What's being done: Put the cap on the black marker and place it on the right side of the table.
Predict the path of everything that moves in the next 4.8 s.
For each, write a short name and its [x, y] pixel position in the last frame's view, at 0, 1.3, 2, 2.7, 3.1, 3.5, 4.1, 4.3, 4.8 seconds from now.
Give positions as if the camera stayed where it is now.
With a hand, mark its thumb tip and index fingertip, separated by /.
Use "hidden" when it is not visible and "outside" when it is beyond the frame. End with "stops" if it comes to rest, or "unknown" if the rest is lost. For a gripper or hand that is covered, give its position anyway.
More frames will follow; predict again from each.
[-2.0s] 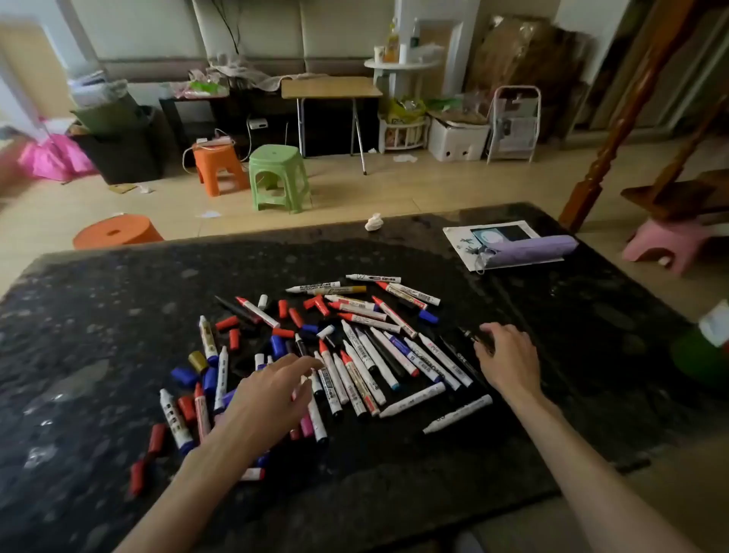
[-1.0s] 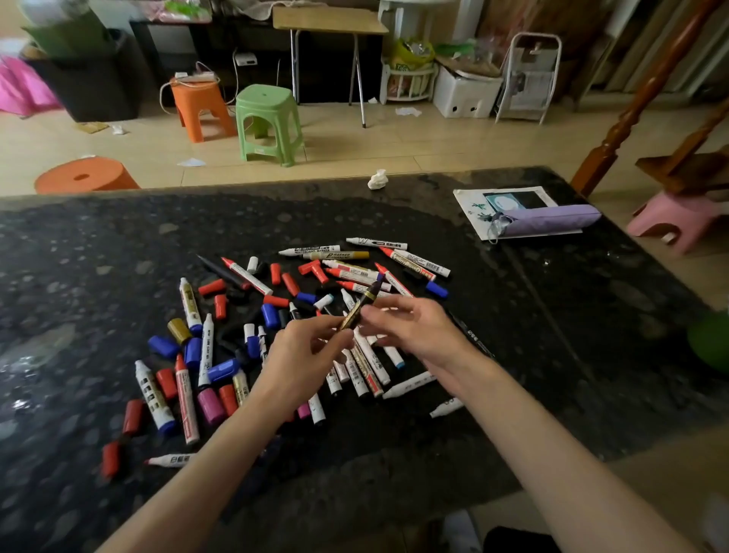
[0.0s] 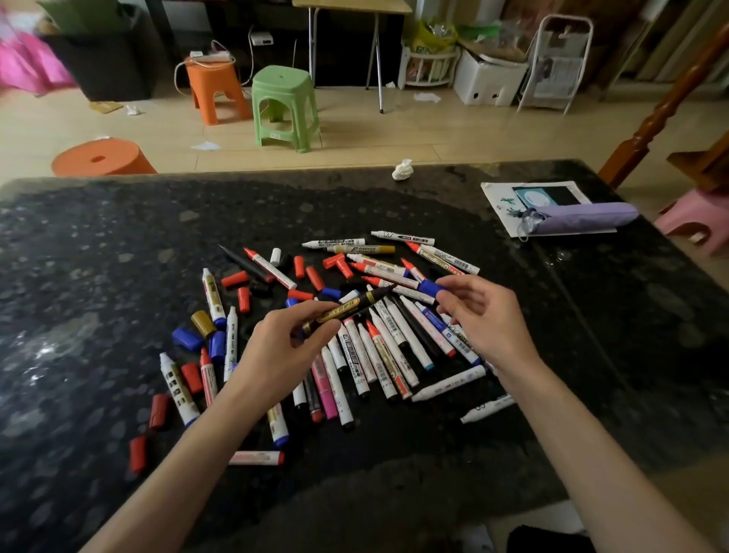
black marker with gold label: [345, 309] [352, 325] [443, 295] [498, 301] stops
blue marker cap: [431, 288] [407, 318] [493, 307] [527, 335] stops
all-black marker: hidden hidden hidden [486, 323] [462, 316] [380, 303] [370, 316] [368, 319] [362, 329]
black marker cap: hidden hidden hidden hidden hidden hidden [484, 305] [473, 283] [431, 311]
left hand: [334, 322]/[342, 305] [337, 331]/[352, 315] [372, 335]/[364, 287] [391, 333]/[401, 314] [407, 335]/[414, 319] [364, 326]/[374, 328] [358, 329]/[369, 320] [356, 330]/[365, 316] [351, 331]/[365, 326]
right hand: [439, 294]/[436, 280] [412, 324]/[410, 308] [475, 313]/[475, 302] [497, 331]/[504, 325] [462, 308]/[466, 306] [390, 307]/[387, 301] [472, 301]/[477, 300] [465, 282]/[464, 280] [428, 315]/[413, 303]

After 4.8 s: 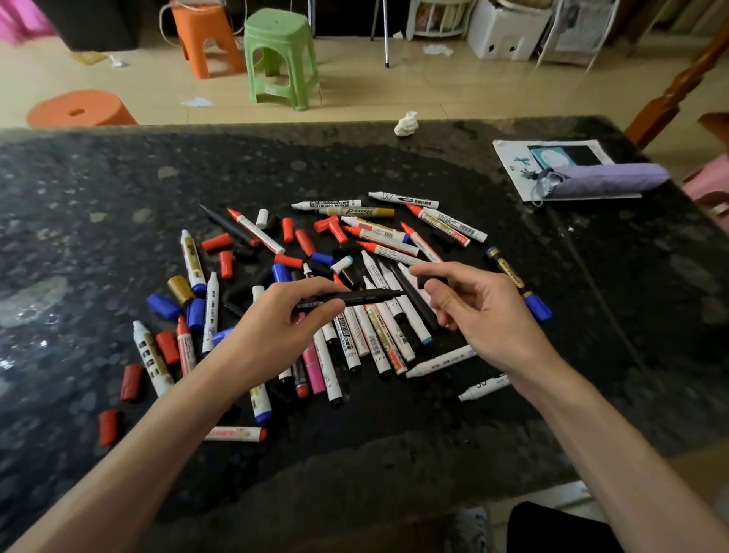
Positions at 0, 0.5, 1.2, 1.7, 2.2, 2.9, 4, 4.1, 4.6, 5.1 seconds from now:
all-black marker: [353, 299] [355, 291] [349, 290] [350, 289] [352, 286] [353, 295] [365, 308] [364, 316] [311, 306] [327, 288]
black marker cap: [431, 280] [416, 282] [425, 292] [414, 285] [402, 284] [396, 294] [405, 305] [401, 314] [400, 353] [365, 374]
left hand: [339, 301]/[355, 295] [335, 296]/[349, 290] [333, 294]/[346, 285] [334, 294]/[349, 282] [333, 292]/[346, 281] [328, 297]/[341, 288] [342, 310]/[347, 320] [350, 326]/[349, 327] [288, 313]/[292, 321] [310, 301]/[313, 309]
right hand: [428, 284]/[411, 270] [422, 287]/[415, 278] [410, 305]/[420, 291] [402, 297]/[402, 272] [407, 293]/[400, 269] [396, 304]/[391, 285] [408, 313]/[399, 292] [396, 324]/[387, 309] [389, 358]/[380, 329] [366, 361]/[361, 335]

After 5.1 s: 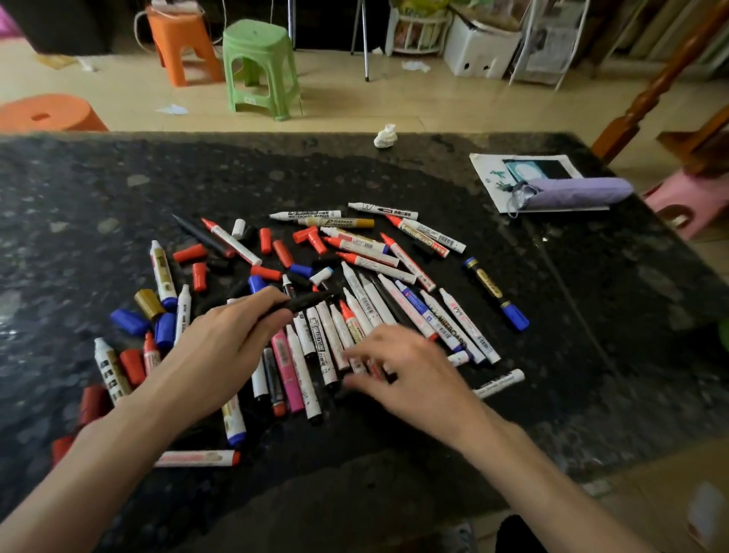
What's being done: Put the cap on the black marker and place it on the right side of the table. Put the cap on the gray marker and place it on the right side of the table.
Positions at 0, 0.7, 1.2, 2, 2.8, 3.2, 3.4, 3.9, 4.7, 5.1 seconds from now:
all-black marker: [305, 301] [314, 293] [323, 293] [341, 308] [344, 319] [441, 293] [480, 298] [476, 290] stops
black marker cap: [345, 389] [346, 389] [346, 389] [346, 389] [346, 389] [346, 389] [346, 389] [346, 389] [345, 390] [369, 334]
black marker cap: [424, 250] [427, 244] [403, 282] [387, 306] [385, 318] [488, 315] [519, 323] [513, 324] [503, 326] [503, 326]
white marker with black lettering: [470, 326] [470, 326] [470, 326] [470, 326] [470, 326] [470, 326] [470, 326] [462, 321] [310, 320] [303, 342]
left hand: [287, 314]/[290, 322] [311, 302]/[318, 299] [315, 305]/[326, 301] [328, 314]/[340, 297] [331, 321]/[346, 311] [361, 325]/[361, 280] [358, 323]/[365, 288] [328, 320]/[343, 294] [299, 334]/[308, 340] [304, 343]/[314, 333]
right hand: [346, 376]/[341, 348] [413, 242]/[421, 230] [404, 285]/[407, 271] [382, 314]/[375, 288] [375, 323]/[368, 306] [467, 312]/[471, 302] [503, 309]/[509, 306] [465, 321]/[471, 318] [338, 401]/[333, 363] [363, 349]/[363, 335]

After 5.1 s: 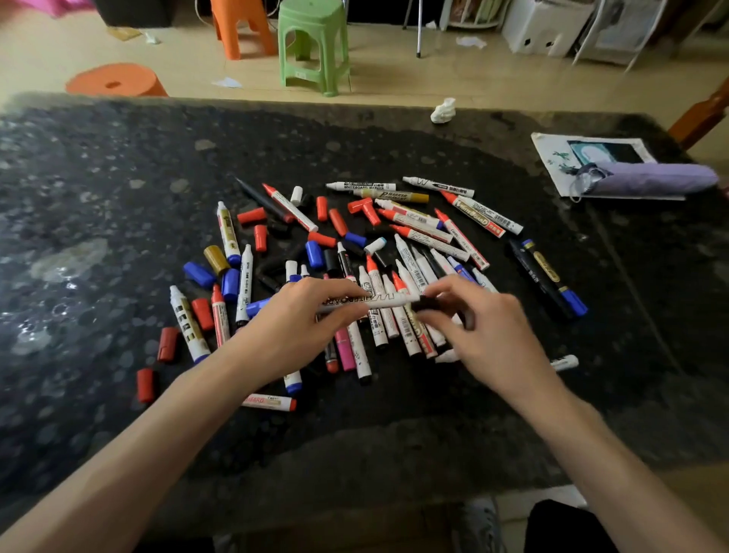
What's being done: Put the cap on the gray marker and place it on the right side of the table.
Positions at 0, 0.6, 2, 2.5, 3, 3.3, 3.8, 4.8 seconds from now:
black marker cap: [426, 303] [440, 291] [460, 294] [465, 292] [572, 247] [603, 275] [586, 288] [547, 316]
white marker with black lettering: [367, 302] [384, 295] [392, 286] [399, 288] [498, 259] [557, 251] [526, 274] [526, 274]
gray-white marker: [563, 364] [563, 364] [563, 364] [563, 364] [563, 364] [563, 364] [563, 364] [364, 351]
left hand: [365, 304]/[373, 297] [377, 296]/[385, 290] [378, 295]/[378, 276] [384, 291]/[387, 278] [407, 283]/[403, 248] [412, 285]/[417, 264] [390, 277]/[406, 264] [322, 382]/[322, 356]
right hand: [419, 317]/[420, 303] [444, 301]/[438, 277] [447, 302]/[441, 288] [448, 301]/[442, 285] [551, 243]/[546, 240] [579, 264]/[586, 260] [510, 348]/[524, 338] [359, 347]/[366, 344]

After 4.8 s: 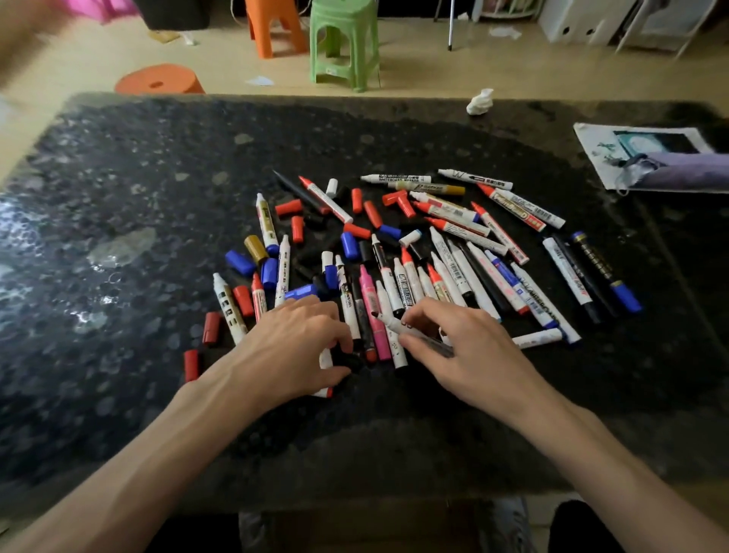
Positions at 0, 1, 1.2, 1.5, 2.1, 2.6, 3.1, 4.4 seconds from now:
gray-white marker: [415, 335] [450, 295] [449, 293] [449, 294] [437, 297] [443, 302] [584, 282] [579, 297]
black marker cap: [344, 359] [362, 276] [368, 272] [379, 277] [396, 292] [402, 297] hidden [551, 253]
gray-white marker: [533, 340] [533, 340] [533, 340] [533, 340] [533, 340] [533, 340] [533, 340] [433, 287]
left hand: [358, 370]/[358, 345] [362, 268]/[363, 264] [375, 273]/[371, 272] [384, 281]/[377, 274] [396, 300]/[408, 287] [406, 298]/[421, 288] [456, 288]/[462, 251] [299, 264]/[307, 249]
right hand: [397, 337]/[404, 334] [438, 303]/[432, 283] [439, 299]/[432, 278] [436, 300]/[430, 279] [434, 305]/[428, 278] [437, 308]/[430, 284] [572, 274]/[573, 270] [426, 284]/[422, 274]

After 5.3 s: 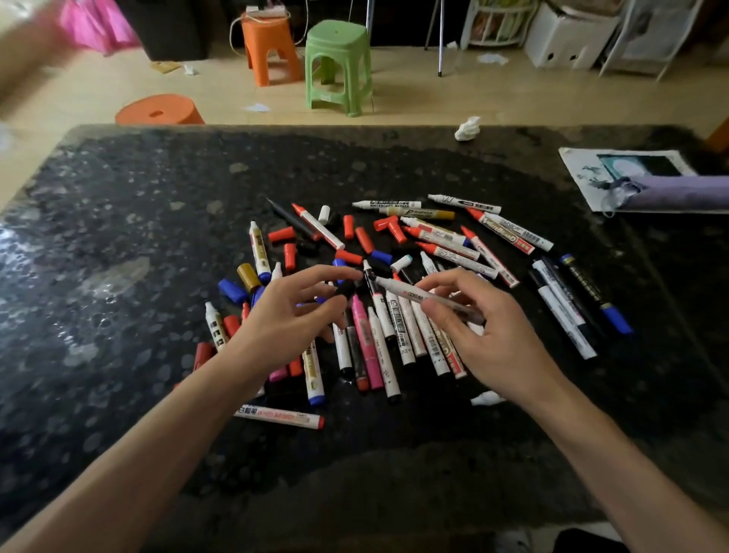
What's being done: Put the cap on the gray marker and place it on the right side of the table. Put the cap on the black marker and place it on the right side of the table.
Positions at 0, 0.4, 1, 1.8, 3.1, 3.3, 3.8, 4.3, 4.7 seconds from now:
gray-white marker: [428, 299] [432, 298] [435, 301] [488, 314] hidden hidden [548, 323] stops
black marker cap: [342, 287] [364, 298] [367, 298] [435, 313] hidden hidden [518, 279] stops
all-black marker: [474, 301] [474, 301] [474, 301] [474, 301] [474, 301] [476, 291] [362, 282] [323, 267] [332, 274]
black marker cap: hidden hidden hidden hidden [413, 276] [413, 276] [411, 273] [410, 271] [413, 257]
left hand: [345, 299]/[360, 274] [359, 307]/[369, 291] [360, 307]/[371, 290] [408, 314]/[410, 277] [326, 273]/[349, 260] [304, 270]/[326, 255] [370, 269]/[382, 287] [329, 264]/[339, 283] [334, 275]/[346, 280]
right hand: [423, 304]/[415, 294] [433, 303]/[425, 292] [440, 304]/[429, 290] [460, 316]/[464, 307] [478, 311]/[490, 305] [483, 307]/[497, 306] [372, 306]/[374, 301] [401, 265]/[411, 259] [407, 259]/[402, 253]

